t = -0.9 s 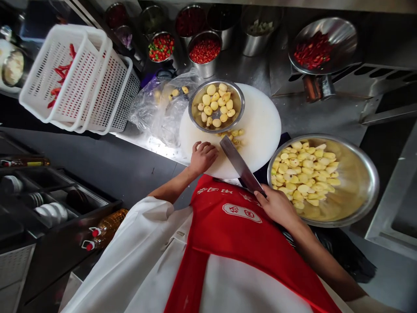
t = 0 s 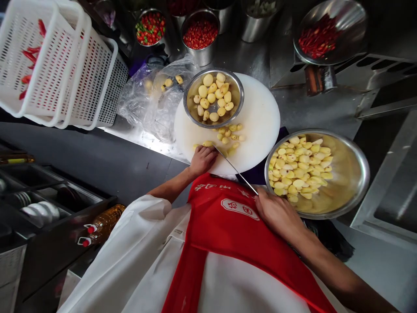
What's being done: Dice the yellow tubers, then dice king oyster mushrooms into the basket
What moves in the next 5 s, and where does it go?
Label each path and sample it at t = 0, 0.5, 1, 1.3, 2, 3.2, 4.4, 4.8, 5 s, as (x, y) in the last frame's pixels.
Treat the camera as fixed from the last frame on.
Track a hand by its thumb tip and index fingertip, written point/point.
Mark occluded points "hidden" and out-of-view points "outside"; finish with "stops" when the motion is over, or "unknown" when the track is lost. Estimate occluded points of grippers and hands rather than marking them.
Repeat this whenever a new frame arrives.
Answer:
steel cleaver with black handle: (236, 170) (237, 165) (232, 161) (224, 158) (231, 163) (221, 155) (229, 164) (220, 160) (219, 155)
handful of peeled yellow tubers: (207, 144) (207, 142) (205, 142) (206, 139) (200, 150) (204, 144) hidden hidden hidden
left hand: (216, 157)/(218, 154) (208, 148)/(210, 145) (205, 145)/(206, 143) (205, 145)/(207, 144) (201, 153)/(202, 149) (205, 152)/(207, 150) (209, 157)/(208, 154) (208, 158)/(210, 157) (209, 155)/(211, 154)
right hand: (258, 198)/(255, 194) (255, 195)/(254, 196) (248, 190)/(246, 187) (241, 184)/(238, 182) (242, 192)/(241, 191) (241, 181)/(238, 180) (249, 191)/(245, 186) (242, 183)/(240, 184) (238, 178)/(238, 179)

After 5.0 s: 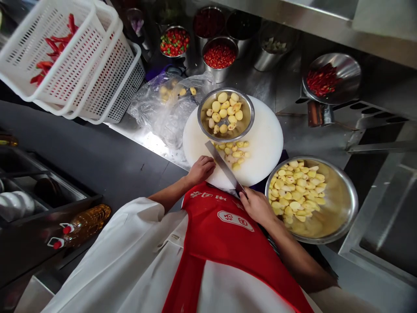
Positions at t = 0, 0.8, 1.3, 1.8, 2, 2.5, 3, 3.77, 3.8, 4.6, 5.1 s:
steel cleaver with black handle: (224, 167) (231, 174) (231, 177) (231, 178) (230, 176) (235, 166) (225, 181) (226, 175) (226, 174) (220, 178) (225, 170)
peeled yellow tuber: hidden (211, 137) (213, 162) (213, 161) (213, 161) hidden hidden hidden hidden hidden hidden
peeled yellow tuber: hidden hidden hidden hidden hidden hidden hidden hidden hidden (220, 125) (207, 126)
left hand: (215, 167)/(217, 165) (217, 141)/(212, 134) (211, 168)/(213, 164) (214, 169)/(215, 167) (214, 169)/(215, 167) (215, 156)/(217, 153) (220, 129)/(222, 126) (208, 164)/(210, 162) (208, 164)/(210, 162) (214, 128)/(218, 128) (209, 133)/(208, 128)
right hand: (241, 193)/(240, 194) (246, 200)/(241, 199) (251, 204)/(245, 200) (253, 204)/(248, 205) (254, 202)/(254, 209) (247, 194)/(245, 198) (247, 204)/(240, 205) (247, 199)/(243, 197) (246, 198)/(242, 197) (241, 203)/(235, 202) (240, 196)/(237, 194)

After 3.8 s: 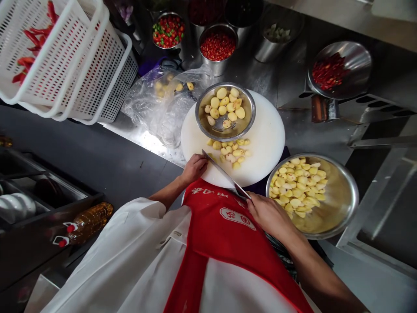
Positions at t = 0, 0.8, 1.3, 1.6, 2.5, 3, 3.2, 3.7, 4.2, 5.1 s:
steel cleaver with black handle: (225, 174) (220, 178) (225, 169) (224, 169) (223, 176) (202, 172) (200, 164) (217, 171) (229, 176) (232, 177)
peeled yellow tuber: hidden (219, 123) (205, 126) (203, 156) hidden hidden hidden hidden hidden hidden
handful of peeled yellow tubers: hidden hidden hidden hidden (233, 114) (232, 126) (237, 124) (205, 134) (203, 140) (194, 142)
left hand: (207, 164)/(209, 162) (212, 127)/(216, 126) (207, 133)/(206, 127) (205, 160)/(205, 156) (229, 119)/(241, 110) (226, 130)/(235, 124) (230, 126)/(238, 123) (204, 137)/(206, 135) (201, 150)/(208, 141) (208, 167)/(211, 162)
right hand: (246, 198)/(242, 197) (241, 204)/(235, 202) (240, 196)/(237, 194) (241, 199)/(238, 196) (235, 211)/(231, 207) (204, 201)/(201, 194) (200, 191)/(200, 186) (219, 199)/(218, 192) (241, 207)/(238, 199) (245, 205)/(243, 199)

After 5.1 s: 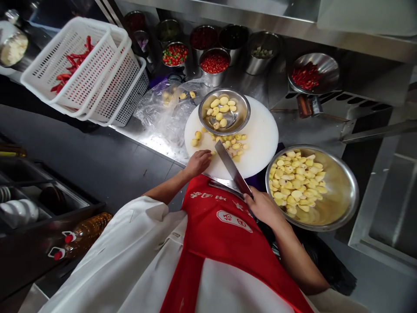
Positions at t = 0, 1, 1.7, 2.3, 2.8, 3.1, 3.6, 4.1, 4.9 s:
steel cleaver with black handle: (233, 169) (220, 162) (225, 166) (214, 156) (212, 158) (209, 160) (219, 154) (220, 169) (216, 162)
handful of peeled yellow tubers: (197, 138) (197, 138) (202, 143) (199, 145) (197, 147) hidden hidden hidden hidden
left hand: (210, 160)/(213, 156) (210, 160)/(213, 160) (200, 148)/(204, 141) (202, 149)/(204, 150) (193, 154)/(195, 151) (195, 154)/(197, 154) (202, 151)/(205, 149) (220, 126)/(230, 126) (224, 127)/(230, 124)
right hand: (246, 194)/(244, 190) (237, 186)/(235, 185) (236, 190)/(234, 191) (226, 177)/(226, 180) (222, 181)/(222, 180) (222, 181)/(221, 183) (225, 178)/(224, 180) (238, 199)/(230, 191) (226, 184)/(222, 181)

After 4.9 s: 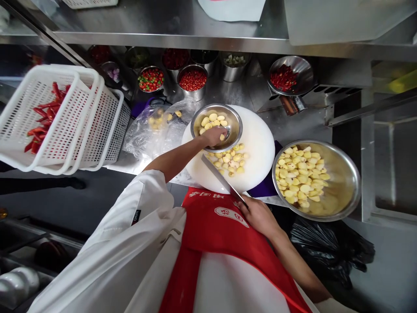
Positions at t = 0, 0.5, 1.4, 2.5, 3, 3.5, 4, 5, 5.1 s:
steel cleaver with black handle: (222, 180) (228, 179) (224, 180) (212, 177) (245, 168) (251, 181) (258, 195) (242, 168) (265, 170)
handful of peeled yellow tubers: (222, 136) (205, 158) (203, 164) hidden hidden hidden hidden hidden hidden
pile of cut tuber pieces: (230, 161) (230, 161) (230, 161) (230, 161) (224, 163) (235, 157) (240, 160) (245, 159) (267, 159)
left hand: (219, 142)/(224, 137) (204, 162)/(209, 153) (208, 172)/(210, 172) (201, 176)/(204, 174) (206, 158)/(206, 152) (236, 165)/(237, 153) (251, 163)/(255, 155) (256, 158)/(257, 148) (279, 161)/(279, 151)
right hand: (239, 202)/(234, 198) (247, 206)/(243, 203) (244, 204)/(239, 199) (231, 200)/(231, 201) (267, 204)/(262, 188) unknown

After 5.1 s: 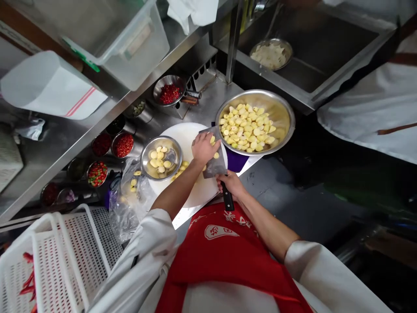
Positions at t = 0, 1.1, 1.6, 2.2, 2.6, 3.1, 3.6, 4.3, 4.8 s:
steel cleaver with black handle: (214, 156) (212, 158) (208, 175) (256, 138) (246, 138) (221, 147) (291, 107) (272, 118) (273, 110)
small batch of cut tuber pieces: (180, 170) (185, 175) (205, 165) (243, 122) hidden hidden hidden hidden hidden
left hand: (219, 140)/(213, 134) (185, 180)/(176, 174) (212, 162)/(203, 155) (254, 128)/(254, 122) (199, 158)/(195, 153) (207, 171)/(203, 165) (227, 128)/(227, 125) (204, 151)/(203, 147) (171, 141)/(164, 139)
right hand: (215, 174)/(219, 177) (227, 174)/(232, 178) (213, 194)/(218, 195) (262, 158)/(267, 160) (262, 160)/(267, 164) (241, 162)/(248, 167) (287, 142)/(294, 144) (274, 147)/(281, 149) (274, 145)/(279, 148)

